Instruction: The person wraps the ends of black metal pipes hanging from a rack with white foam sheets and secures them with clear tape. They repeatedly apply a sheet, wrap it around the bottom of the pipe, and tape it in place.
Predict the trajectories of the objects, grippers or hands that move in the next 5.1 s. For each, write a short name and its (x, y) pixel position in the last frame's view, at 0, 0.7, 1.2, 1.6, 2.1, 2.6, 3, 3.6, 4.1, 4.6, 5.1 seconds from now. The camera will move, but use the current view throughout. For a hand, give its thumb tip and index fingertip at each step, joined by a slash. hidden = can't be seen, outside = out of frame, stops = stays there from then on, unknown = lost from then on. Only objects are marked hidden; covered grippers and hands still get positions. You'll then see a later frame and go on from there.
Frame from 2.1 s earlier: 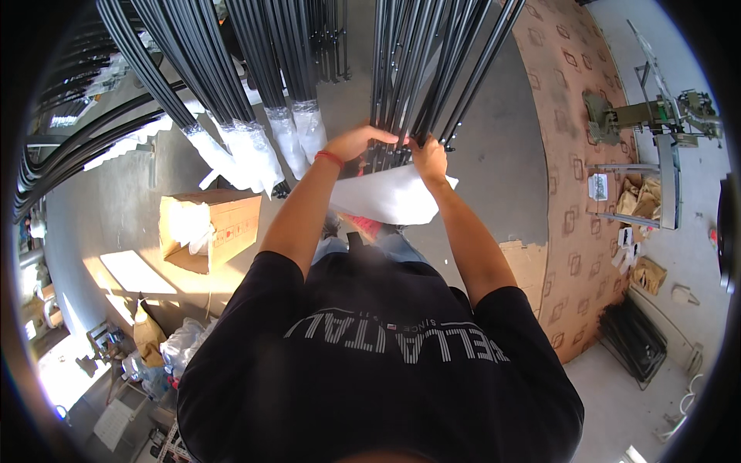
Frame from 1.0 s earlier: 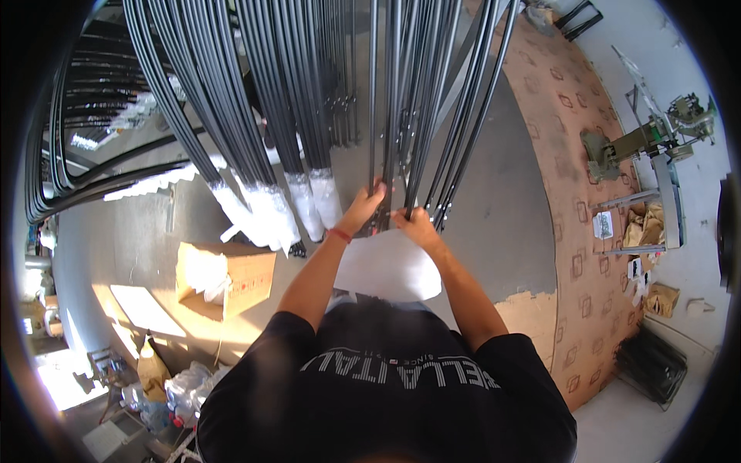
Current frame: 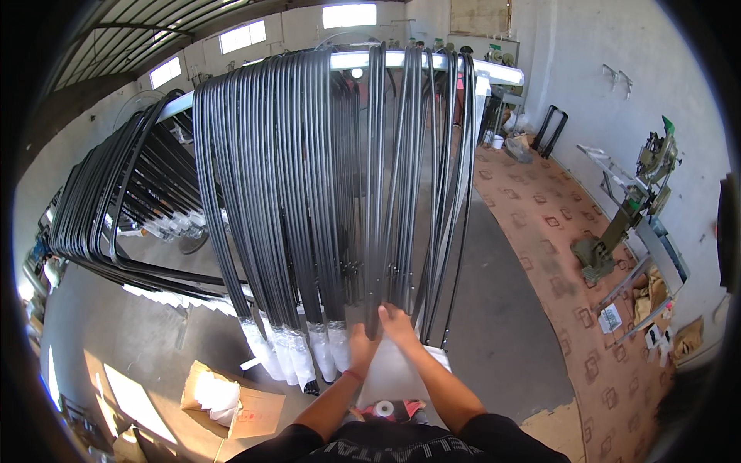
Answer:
white foam sheet: (396, 375) (405, 375) (401, 371) (403, 363) (410, 358) (391, 354) (407, 354) (412, 365) (409, 369) (410, 369) (416, 372)
bunch of bent black metal pipes: (391, 191) (387, 205) (385, 206) (377, 198) (373, 193) (374, 197) (378, 199) (388, 196) (395, 199) (404, 196) (402, 199)
left hand: (378, 334)/(368, 329) (348, 342)/(351, 339) (362, 327)/(366, 332) (371, 318)/(376, 320) (355, 307)/(360, 319) (361, 321)/(366, 331) (367, 314)/(369, 325) (368, 278)/(372, 291) (364, 273)/(362, 265) (373, 243)/(384, 250) (378, 240)/(383, 246)
right hand: (381, 309)/(385, 315) (414, 319)/(425, 326) (387, 323)/(398, 327) (378, 310)/(380, 313) (390, 300)/(394, 312) (373, 297)/(375, 308) (385, 295)/(381, 302) (399, 294)/(395, 294) (401, 291)/(398, 299) (404, 289)/(402, 299) (413, 286)/(411, 297)

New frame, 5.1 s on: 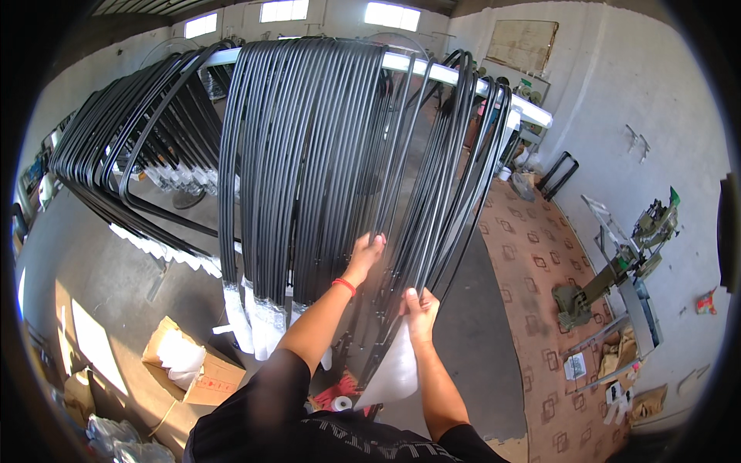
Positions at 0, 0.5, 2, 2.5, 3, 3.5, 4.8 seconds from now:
white foam sheet: (394, 370) (399, 355) (397, 391) (405, 377) (364, 395) (380, 393) (373, 310)
bunch of bent black metal pipes: (417, 203) (416, 206) (374, 273) (395, 216) (377, 213) (377, 216) (367, 218)
left hand: (383, 236)/(386, 243) (383, 238)/(387, 246) (376, 310)/(381, 309) (392, 309)/(402, 302) (368, 305)/(371, 305) (366, 314)/(368, 313) (350, 298)/(354, 296)
right hand: (409, 287)/(405, 297) (411, 278)/(407, 288) (412, 344)/(416, 338) (407, 324)/(411, 318) (366, 375)/(366, 380) (370, 358)/(369, 358) (426, 267)/(424, 283)

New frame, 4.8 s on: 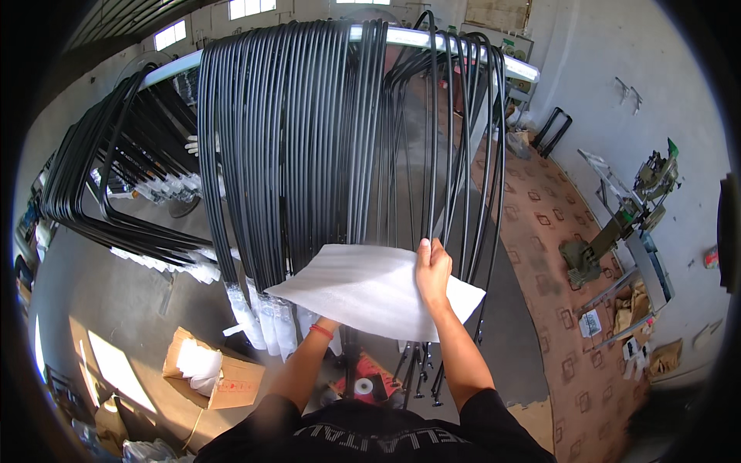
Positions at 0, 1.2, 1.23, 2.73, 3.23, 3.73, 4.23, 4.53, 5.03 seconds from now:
white foam sheet: (376, 292) (406, 243) (407, 242) (408, 214) (420, 230) (406, 214) (382, 257) (362, 257) (343, 338)
bunch of bent black metal pipes: (360, 197) (376, 170) (376, 168) (377, 135) (373, 164) (375, 152) (377, 182) (381, 185) (363, 259)
left hand: (353, 281)/(358, 278) (379, 283)/(379, 287) (380, 283)/(379, 286) (378, 282)/(377, 283) (378, 282)/(376, 282) (377, 282)/(377, 283) (367, 283)/(372, 276) (360, 303)/(365, 290) (343, 303)/(357, 294)
right hand: (425, 240)/(426, 257) (465, 221)/(470, 224) (463, 220)/(469, 221) (454, 193)/(461, 194) (475, 196)/(479, 209) (465, 137)/(474, 161) (415, 197)/(422, 213) (380, 202)/(390, 215) (359, 285)/(374, 293)

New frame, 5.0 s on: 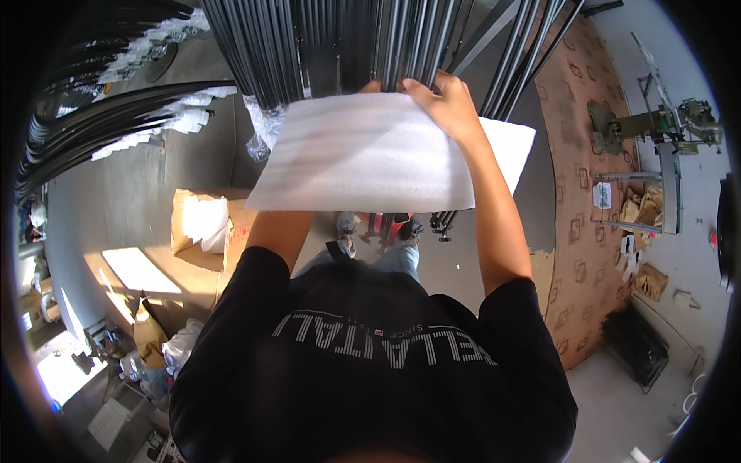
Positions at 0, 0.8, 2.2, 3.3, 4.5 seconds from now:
white foam sheet: (382, 154) (360, 231) (402, 262) (391, 249) (387, 239)
bunch of bent black metal pipes: (411, 49) (404, 94) (421, 114) (424, 110) (416, 42)
left hand: (384, 106)/(398, 94) (386, 159)/(397, 142) (401, 180)/(404, 165) (427, 167)/(431, 159) (428, 179)/(437, 172)
right hand: (408, 81)/(424, 94) (382, 175)/(390, 175) (413, 192)/(409, 182) (425, 188)/(431, 187) (437, 205)/(438, 202)

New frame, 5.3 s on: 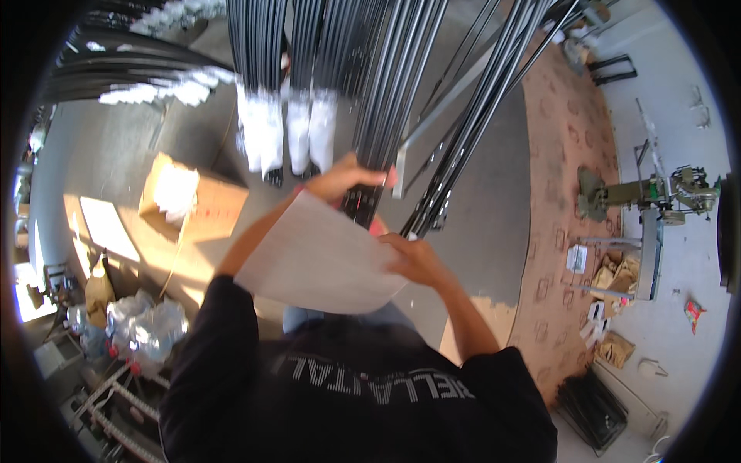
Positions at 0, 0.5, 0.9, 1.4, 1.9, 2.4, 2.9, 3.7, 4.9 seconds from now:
white foam sheet: (324, 260) (349, 283) (359, 239) (365, 245) (356, 250) (334, 271) (340, 255) (356, 233) (383, 254)
bunch of bent black metal pipes: (391, 98) (378, 154) (377, 152) (379, 155) (380, 148) (376, 150) (386, 152) (396, 141) (403, 160)
left hand: (386, 178)/(392, 171) (387, 172)/(397, 169) (384, 171)/(397, 165) (340, 200)/(381, 183) (339, 199)/(371, 166) (335, 250)/(344, 225) (340, 243)/(337, 230) (358, 210)/(356, 198) (360, 208)/(370, 208)
right hand: (391, 256)/(387, 244) (370, 254)/(372, 253) (369, 217)/(375, 220) (370, 208)/(377, 214) (367, 196)/(360, 187) (365, 192)/(344, 186) (378, 187)/(357, 183) (377, 189)/(360, 185) (388, 229)/(391, 225)

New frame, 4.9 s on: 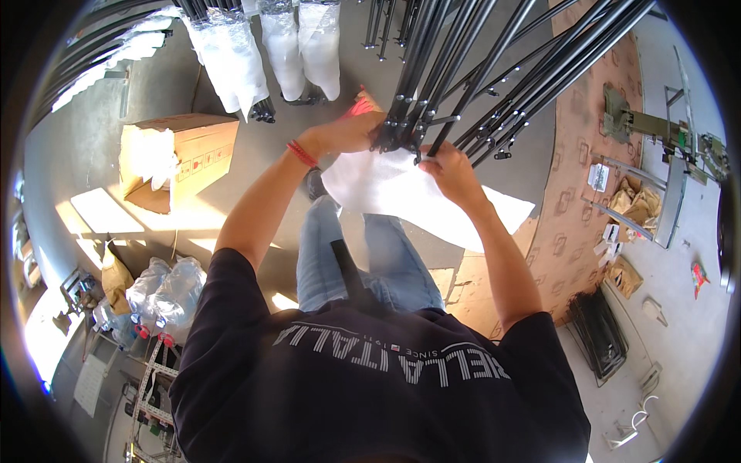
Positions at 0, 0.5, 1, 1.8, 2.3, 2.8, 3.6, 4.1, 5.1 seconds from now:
white foam sheet: (419, 197) (423, 174) (424, 149) (448, 146) (440, 131) (445, 135) (437, 127) (430, 140) (426, 143)
bunch of bent black metal pipes: (437, 72) (426, 73) (432, 54) (429, 36) (424, 49) (432, 46) (423, 31) (428, 38) (430, 48)
left hand: (384, 139)/(397, 137) (369, 131)/(381, 130) (377, 99)/(379, 97) (401, 90)/(406, 87) (374, 107)/(402, 87) (380, 98)/(403, 88) (364, 99)/(383, 89) (364, 90)/(380, 85) (374, 92)/(375, 89)
right hand: (423, 165)/(426, 158) (422, 141)/(424, 139) (426, 122)/(432, 119) (432, 121)/(447, 121) (395, 122)/(419, 121) (407, 105)/(426, 115) (413, 116)/(433, 93) (401, 136)/(435, 120) (408, 136)/(444, 107)

